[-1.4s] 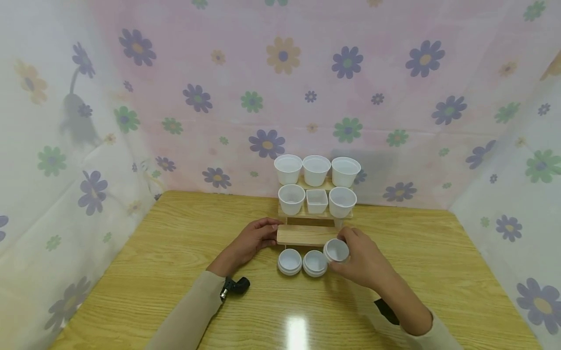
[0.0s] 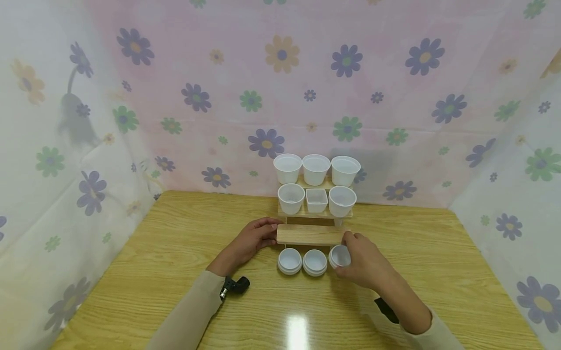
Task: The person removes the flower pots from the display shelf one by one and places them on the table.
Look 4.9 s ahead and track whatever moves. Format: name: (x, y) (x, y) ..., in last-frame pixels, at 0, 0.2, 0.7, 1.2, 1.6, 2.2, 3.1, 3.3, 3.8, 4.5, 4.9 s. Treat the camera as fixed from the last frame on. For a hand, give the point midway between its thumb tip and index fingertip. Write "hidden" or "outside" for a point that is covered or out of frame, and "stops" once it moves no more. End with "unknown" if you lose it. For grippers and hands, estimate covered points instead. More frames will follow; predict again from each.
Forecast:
right hand: (335, 260) (334, 261) (334, 262) (334, 262) (333, 260) (333, 261) (340, 238) (343, 233) (348, 217) (344, 201) (340, 200)

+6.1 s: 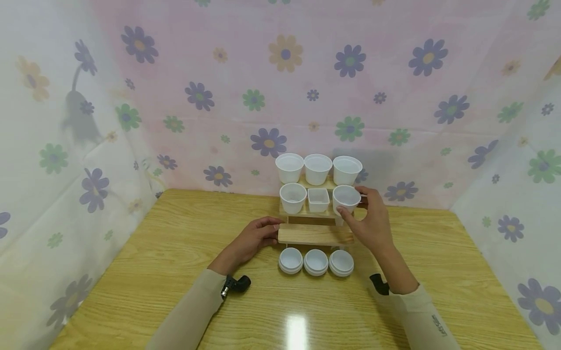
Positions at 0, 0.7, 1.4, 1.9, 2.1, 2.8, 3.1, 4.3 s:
tapered round white pot: (346, 200) (349, 198) (349, 204) (349, 207) (349, 209) (355, 215) (360, 220) (372, 249)
right hand: (341, 199) (344, 198) (344, 203) (344, 206) (344, 208) (351, 215) (354, 219) (364, 248)

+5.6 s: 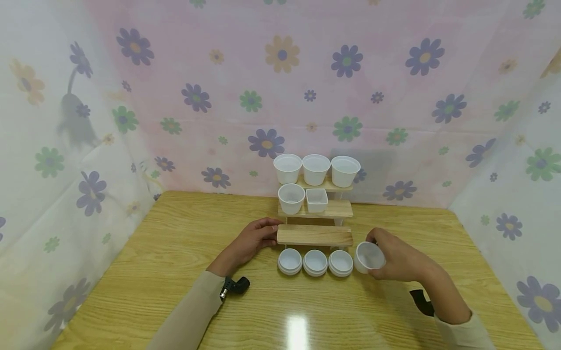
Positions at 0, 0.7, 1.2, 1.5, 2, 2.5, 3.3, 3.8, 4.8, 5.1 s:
right hand: (360, 258) (359, 258) (357, 255) (354, 246) (354, 235) (352, 230) (345, 218) (339, 212) (325, 202) (322, 201)

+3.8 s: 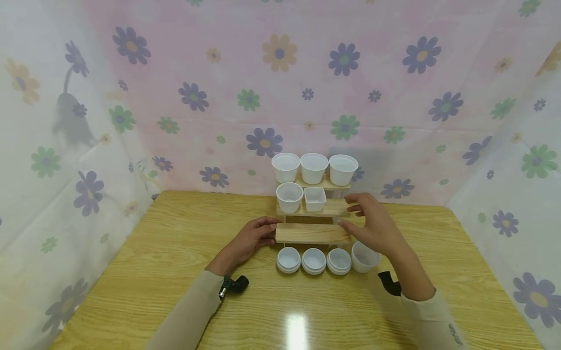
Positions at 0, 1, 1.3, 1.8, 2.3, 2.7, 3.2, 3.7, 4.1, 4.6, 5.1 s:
square white pot: (315, 198) (315, 198) (315, 198) (315, 198) (315, 199) (315, 199) (314, 200) (315, 200) (320, 198) (321, 199) (326, 200)
right hand: (337, 211) (323, 201) (320, 199) (314, 197) (313, 196) (313, 197) (313, 197) (314, 199) (320, 199) (322, 200) (326, 201)

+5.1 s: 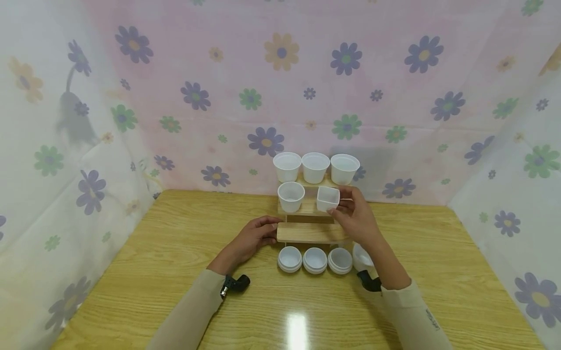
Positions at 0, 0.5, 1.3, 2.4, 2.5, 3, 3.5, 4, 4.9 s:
square white pot: (328, 199) (335, 201) (345, 207) (357, 214) (356, 215) (357, 214) (358, 218) (360, 220) (373, 228)
right hand: (328, 200) (335, 203) (343, 209) (355, 216) (355, 216) (355, 215) (357, 219) (358, 218) (370, 227)

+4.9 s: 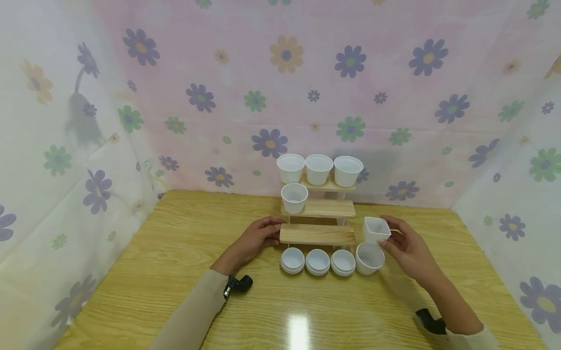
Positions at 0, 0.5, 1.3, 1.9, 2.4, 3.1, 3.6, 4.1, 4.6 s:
square white pot: (376, 230) (382, 234) (393, 237) (396, 241) (395, 248) (396, 257) stops
right hand: (373, 229) (380, 232) (390, 236) (393, 241) (391, 248) (393, 257) (392, 258) (392, 256) (406, 247)

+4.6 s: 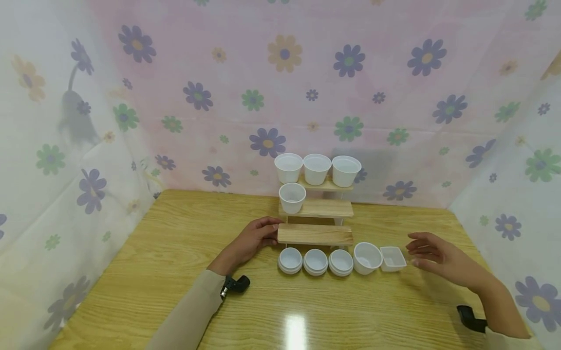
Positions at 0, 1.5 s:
right hand: (404, 247) (383, 220)

